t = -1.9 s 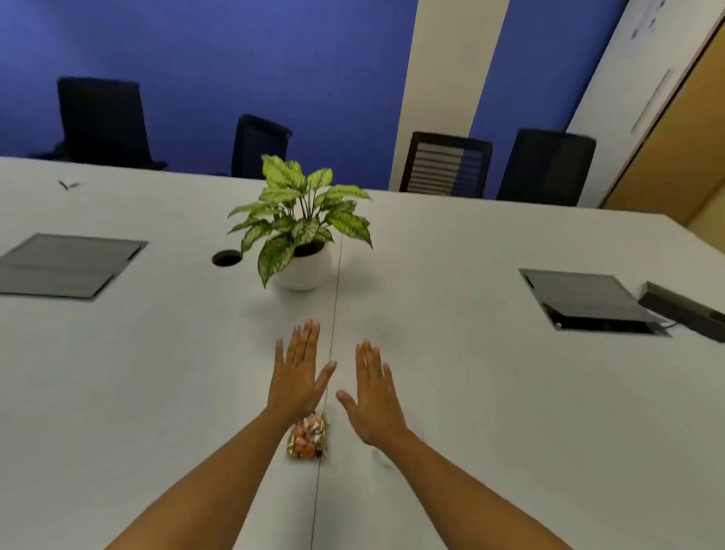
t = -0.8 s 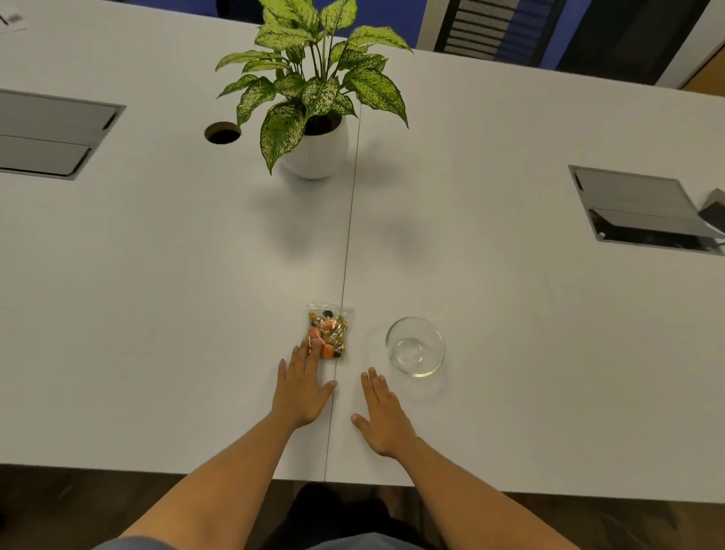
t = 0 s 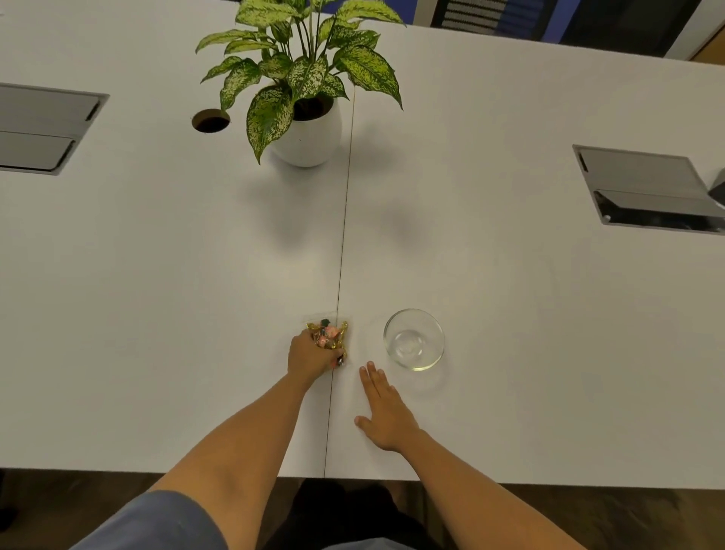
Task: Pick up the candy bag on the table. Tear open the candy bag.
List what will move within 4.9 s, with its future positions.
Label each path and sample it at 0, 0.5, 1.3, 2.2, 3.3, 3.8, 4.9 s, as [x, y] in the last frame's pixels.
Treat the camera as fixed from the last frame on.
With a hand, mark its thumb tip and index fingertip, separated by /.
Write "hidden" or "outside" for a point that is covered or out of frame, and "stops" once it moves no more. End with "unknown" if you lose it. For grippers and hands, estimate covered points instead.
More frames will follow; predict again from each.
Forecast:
clear plastic candy bag: [327, 338] [326, 337] [360, 297] [381, 315] [378, 305] [378, 322] [379, 327]
gold and orange wrapped candies: [328, 337] [326, 340] [362, 307] [383, 323] hidden [381, 341] [375, 349]
left hand: [344, 353]/[324, 340] [340, 352]/[330, 335] [350, 276]/[359, 286] [382, 269]/[380, 290] [386, 285]/[387, 293] [372, 302]/[381, 304] [380, 309]/[389, 314]
right hand: [356, 414]/[366, 366] [353, 326]/[348, 322] [380, 273]/[375, 269] [385, 287]/[379, 289] [378, 308]/[379, 293] [380, 318]/[379, 306] [392, 314]/[394, 320]

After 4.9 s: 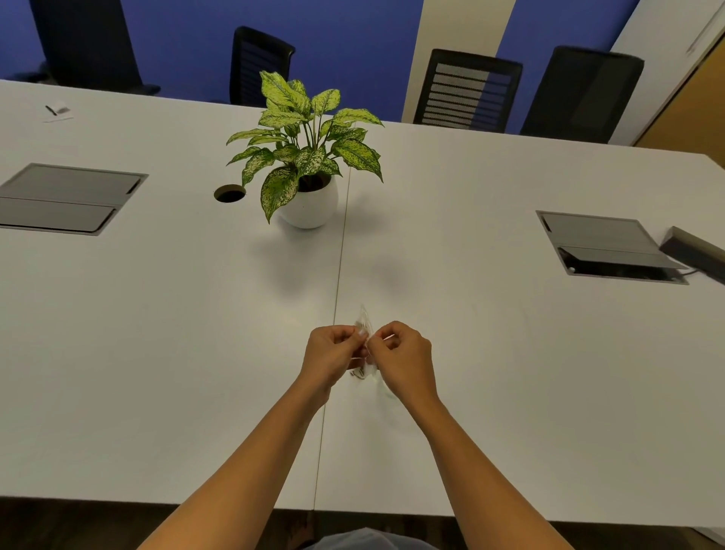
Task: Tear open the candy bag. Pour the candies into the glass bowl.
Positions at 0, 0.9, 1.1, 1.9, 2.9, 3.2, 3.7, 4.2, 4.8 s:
gold and orange wrapped candies: [359, 366] [367, 349] [371, 349] [374, 347] [369, 351] [360, 354] [372, 345] [372, 346] [364, 359]
left hand: [362, 330]/[370, 334] [347, 325]/[354, 330] [345, 326]/[343, 332] [348, 331]/[340, 334] [353, 324]/[344, 328] [356, 322]/[344, 330] [318, 296]/[327, 312] [351, 319]/[379, 332] [370, 343]/[361, 339]
right hand: [371, 332]/[373, 338] [401, 330]/[397, 335] [400, 333]/[396, 339] [388, 327]/[391, 328] [397, 349]/[390, 329] [356, 343]/[366, 319] [379, 337]/[369, 319] [396, 320]/[399, 309] [393, 348]/[398, 350]

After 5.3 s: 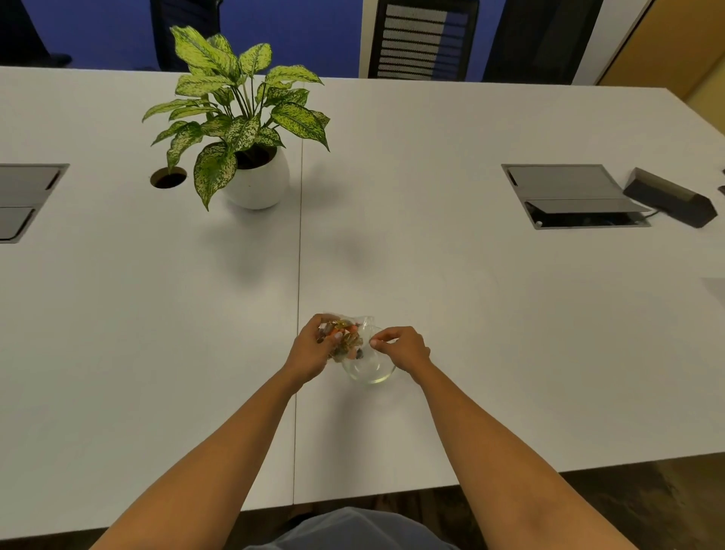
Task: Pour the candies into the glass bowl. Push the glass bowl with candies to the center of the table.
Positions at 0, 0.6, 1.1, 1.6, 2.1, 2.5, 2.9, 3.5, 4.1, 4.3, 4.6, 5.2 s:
clear plastic candy bag: [348, 338] [355, 337] [358, 328] [359, 334] [345, 336] [313, 371] [280, 398] [283, 391] stops
small glass bowl: [370, 358] [370, 358] [370, 358] [370, 358] [370, 358] [370, 358] [370, 358] [368, 352] [367, 354] [367, 354] [367, 353] [345, 313]
gold and orange wrapped candies: [343, 339] [366, 363] [366, 363] [366, 363] [366, 363] [366, 363] [366, 363] [366, 356] [365, 359] [366, 358] [366, 358] [345, 317]
left hand: [338, 330]/[338, 319] [338, 327]/[343, 319] [348, 327]/[340, 316] [337, 324]/[341, 322] [333, 328]/[332, 331] [294, 353]/[294, 355] [262, 394]/[266, 398] [292, 421]/[287, 386] [359, 376]/[338, 337] [364, 374]/[332, 339] [365, 371]/[352, 348] [345, 324]/[331, 307]
right hand: [368, 340]/[373, 340] [370, 346]/[373, 345] [375, 348]/[375, 348] [378, 345]/[377, 346] [374, 325]/[372, 324] [348, 347]/[348, 332] [355, 377]/[352, 356] [365, 379]/[359, 371] [374, 367]/[390, 339] [376, 372]/[401, 342] [372, 374]/[393, 343] [355, 333]/[376, 306]

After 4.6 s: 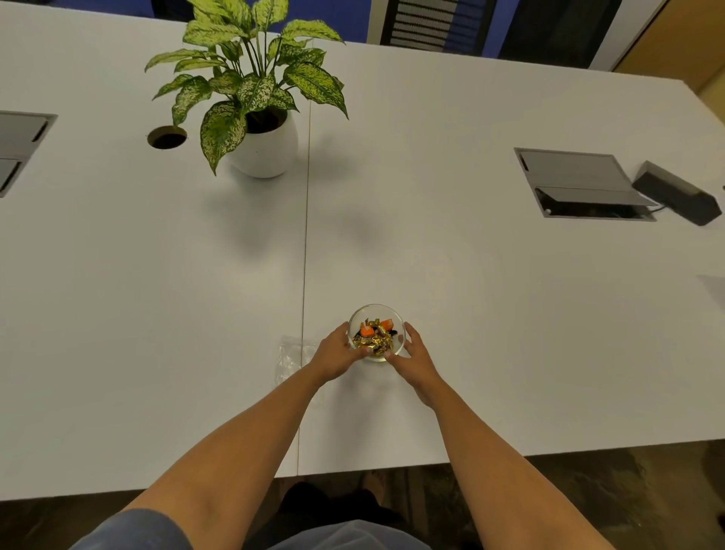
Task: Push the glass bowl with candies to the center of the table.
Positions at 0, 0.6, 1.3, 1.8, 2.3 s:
small glass bowl: [376, 332] [355, 289] [372, 158] [362, 146] [357, 149]
gold and orange wrapped candies: [375, 337] [355, 295] [373, 167] [362, 154] [358, 156]
left hand: [374, 350]/[361, 326] [357, 302]/[342, 283] [365, 152]/[358, 162] [355, 144]/[347, 148] [348, 149]/[344, 153]
right hand: [381, 353]/[402, 323] [365, 312]/[386, 285] [379, 175]/[398, 164] [371, 161]/[380, 149] [368, 163]/[374, 152]

